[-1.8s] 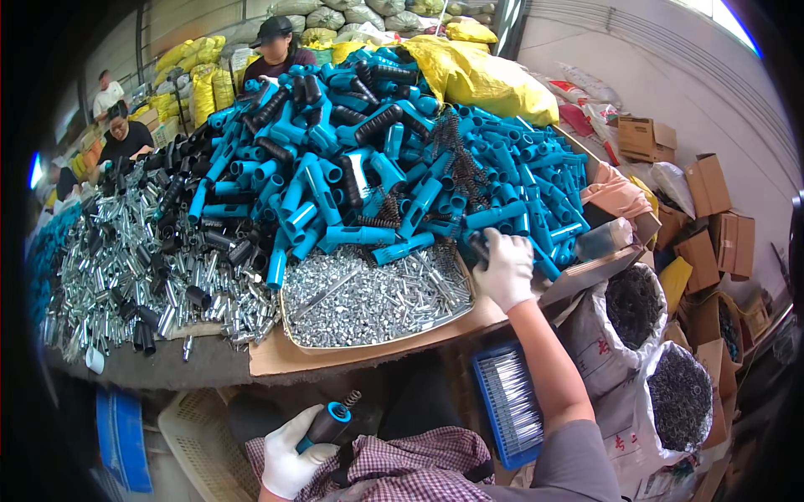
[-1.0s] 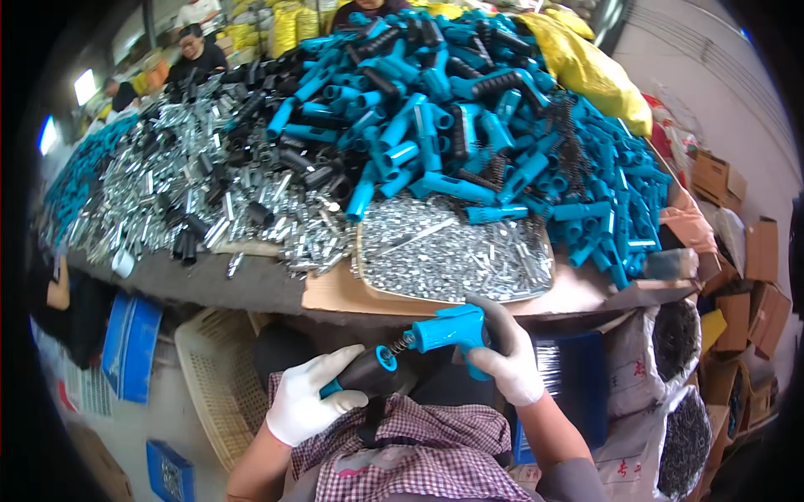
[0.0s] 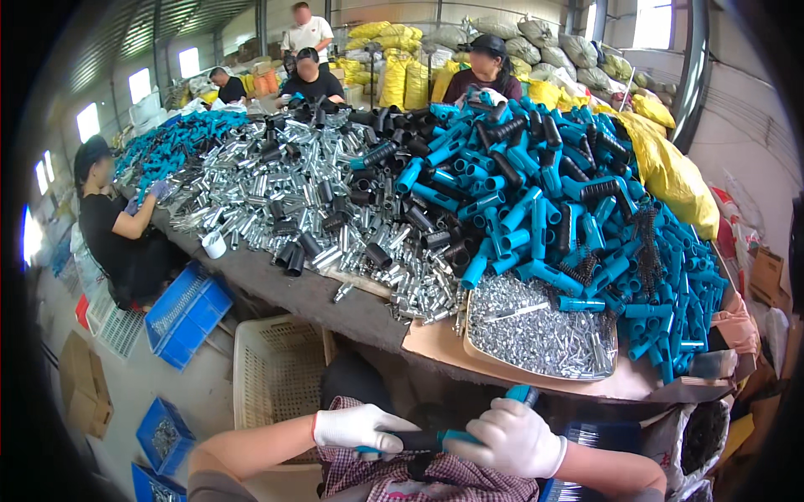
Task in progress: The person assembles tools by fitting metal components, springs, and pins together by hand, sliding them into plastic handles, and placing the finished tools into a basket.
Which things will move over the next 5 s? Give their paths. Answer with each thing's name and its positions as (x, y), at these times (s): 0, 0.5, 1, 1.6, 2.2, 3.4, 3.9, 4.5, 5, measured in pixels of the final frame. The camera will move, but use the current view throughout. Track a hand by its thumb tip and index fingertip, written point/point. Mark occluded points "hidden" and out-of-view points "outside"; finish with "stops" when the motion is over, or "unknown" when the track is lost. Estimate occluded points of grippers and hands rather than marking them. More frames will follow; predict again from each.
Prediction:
teal tool barrel with black grip and spring: (408, 442) (417, 423) (403, 450) (399, 455) (400, 443) (441, 428) (439, 431) (442, 422) (447, 430)
teal pistol-grip handle: (487, 429) (486, 430) (473, 449) (470, 450) (469, 439) hidden hidden (501, 439) (495, 434)
small silver metal nozzle: hidden hidden hidden hidden hidden (394, 282) (355, 290) (396, 375) (393, 389)
left hand: (404, 454)/(419, 438) (412, 439)/(425, 400) (397, 445)/(399, 421) (391, 452)/(397, 435) (382, 446)/(385, 433) (396, 304)/(398, 294) (374, 297)/(370, 280) (408, 388)/(410, 371) (406, 412)/(409, 383)
right hand: (474, 449)/(451, 439) (491, 404)/(469, 395) (491, 415)/(476, 395) (491, 414)/(460, 398) (482, 394)/(465, 404) (426, 427)/(426, 418) (430, 426)/(431, 397) (429, 422)/(432, 396) (431, 428)/(423, 416)

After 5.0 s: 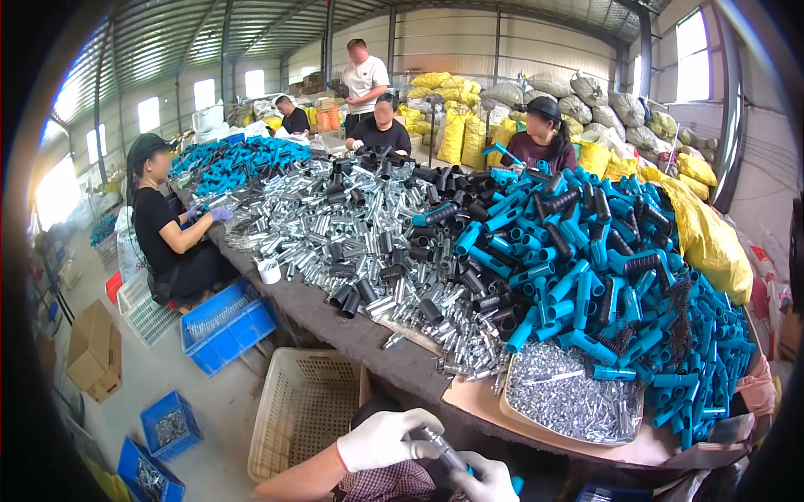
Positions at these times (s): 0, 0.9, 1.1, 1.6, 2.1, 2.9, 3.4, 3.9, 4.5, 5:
teal tool barrel with black grip and spring: (470, 478) (466, 486) (470, 482) (470, 481) (468, 483) (464, 485) (473, 478) (478, 481) (469, 499) (458, 480)
teal pistol-grip handle: (514, 487) (520, 485) (534, 484) (542, 483) (541, 484) (539, 483) (539, 480) (531, 478) (465, 484) (407, 482)
small silver metal nozzle: (428, 435) (420, 466) (416, 456) (417, 455) (414, 459) (408, 456) (422, 455) (431, 460) (481, 467) (523, 470)
left hand: (437, 457)/(444, 432) (421, 475)/(430, 461) (423, 467)/(429, 456) (417, 468)/(428, 451) (419, 464)/(421, 457) (422, 471)/(425, 448) (434, 472)/(434, 452) (433, 482)/(446, 462) outside/(455, 485) (416, 495)/(429, 466)
right hand: (455, 475)/(449, 463) (449, 488)/(447, 469) (446, 485)/(447, 464) (448, 481)/(454, 461) (446, 484)/(449, 465) (446, 487)/(449, 467) (447, 479)/(457, 464) (454, 483)/(455, 475) outside/(452, 498) (547, 449)/(532, 459)

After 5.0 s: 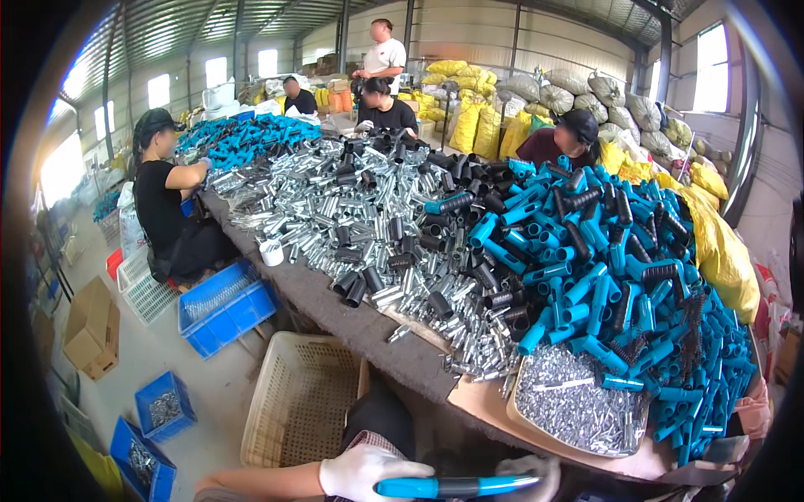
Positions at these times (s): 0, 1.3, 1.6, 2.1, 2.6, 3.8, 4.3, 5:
teal tool barrel with black grip and spring: (460, 487) hidden hidden hidden (424, 447) (328, 451) (350, 425) hidden
teal pistol-grip handle: (406, 487) hidden hidden hidden (434, 445) (324, 474) hidden hidden
small silver metal nozzle: (528, 481) hidden hidden hidden hidden (326, 418) (350, 409) hidden
slotted steel sleeve: hidden hidden hidden hidden hidden hidden (386, 299) (464, 377)
left hand: (415, 500)/(431, 472) (448, 482)/(452, 466) (462, 482)/(456, 467) (453, 476)/(449, 468) (413, 465)/(411, 445) (329, 471)/(328, 470) (391, 314)/(389, 303) (451, 347)/(456, 342)
right hand: (551, 457)/(535, 467) (471, 421)/(465, 424) (468, 428)/(463, 430) (455, 450)/(457, 445) (491, 449)/(484, 442) (443, 469)/(439, 467) (454, 393)/(451, 384) (455, 383)/(473, 360)

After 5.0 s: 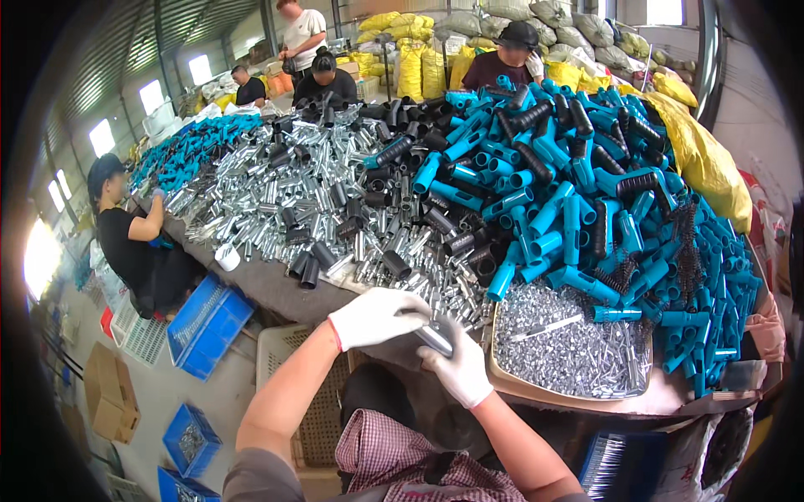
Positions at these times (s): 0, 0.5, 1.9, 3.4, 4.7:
slotted steel sleeve: (433, 339) (441, 334) (416, 400) (435, 377) (429, 333)
steel inner rod: hidden (381, 225) (363, 374) hidden hidden
handful of metal parts and springs: hidden hidden hidden (451, 226) (430, 260)
left hand: (412, 311)/(417, 303) (380, 242)/(382, 241) (355, 368)/(366, 363) (468, 216)/(460, 219) (428, 221)/(417, 223)
right hand: (425, 348)/(440, 319) (436, 345)/(441, 332) (431, 428)/(444, 403) (430, 384)/(431, 377) (421, 355)/(418, 349)

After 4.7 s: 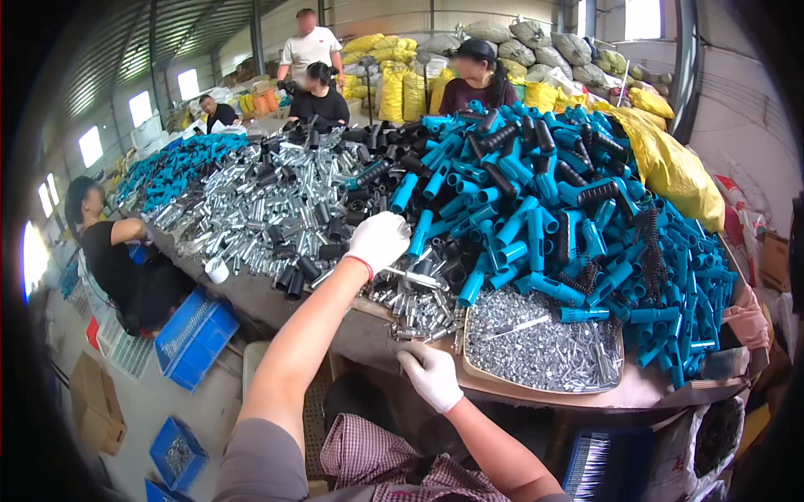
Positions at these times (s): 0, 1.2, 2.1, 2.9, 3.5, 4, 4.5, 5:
slotted steel sleeve: (410, 334) (412, 337) (345, 350) (438, 439) (446, 446) (446, 437) (443, 432) (441, 421)
handful of metal parts and springs: (410, 269) (409, 295) stops
dark coil spring: hidden (368, 313) (398, 371) hidden hidden hidden hidden hidden
long silver firing pin: hidden hidden hidden hidden (589, 485) (579, 479) (579, 455) (461, 437)
left hand: (408, 233)/(398, 235) (367, 324)/(356, 318) (365, 353)/(366, 333) (423, 452)/(441, 426) (431, 455)/(438, 440) (435, 447)/(437, 431) (433, 444)/(434, 426) (438, 448)/(434, 413)
right hand: (402, 354)/(400, 349) (404, 355)/(404, 350) (412, 388)/(412, 368) (463, 447)/(450, 435) (587, 486)/(587, 482) (571, 490)/(576, 486) (582, 452)/(584, 446) (474, 436)/(472, 426)

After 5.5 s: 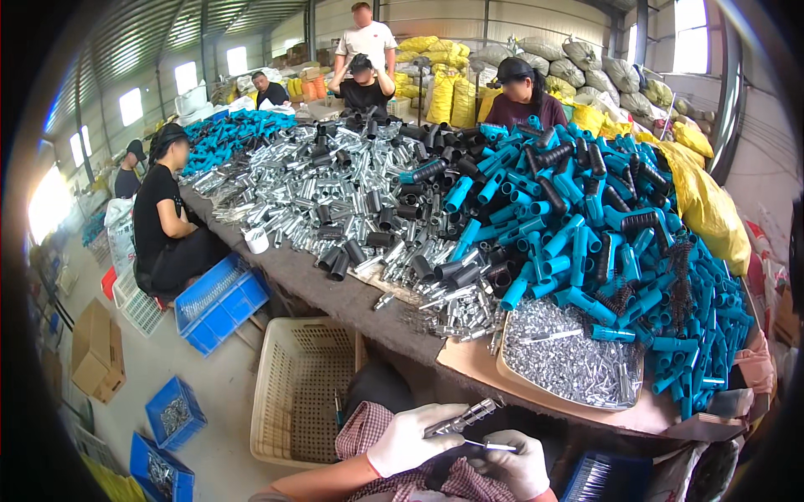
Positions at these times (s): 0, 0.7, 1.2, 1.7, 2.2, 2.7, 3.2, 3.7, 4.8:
slotted steel sleeve: (469, 417) (462, 409) (459, 407) (462, 412) (438, 399) (461, 432) (464, 439) (470, 440) (464, 426)
steel inner rod: (437, 429) (433, 423) (429, 420) (430, 425) (403, 406) (422, 434) (424, 438) (436, 441) (427, 432)
dark coil spring: hidden hidden hidden hidden (465, 391) (490, 433) hidden hidden hidden
long silver firing pin: (490, 446) (480, 446) (479, 432) (482, 436) (527, 405) (515, 430) (498, 432) hidden hidden
teal plastic tube housing: (588, 305) (588, 305) (588, 305) (588, 305) (588, 305) (588, 305) (588, 305) (588, 305) (592, 285)
left hand: (461, 441)/(462, 407) (454, 432)/(455, 405) (455, 430)/(452, 398) (455, 434)/(453, 403) (423, 425)/(426, 393) (438, 443)/(451, 422) (443, 450)/(451, 430) (455, 451)/(461, 432) (448, 440)/(449, 420)
right hand: (488, 451)/(487, 437) (481, 449)/(481, 441) (485, 437)/(483, 434) (488, 438)/(488, 429) (541, 418)/(539, 414) (508, 438)/(510, 429) (509, 428)/(492, 418) (505, 424)/(471, 415) (588, 289)/(597, 274)

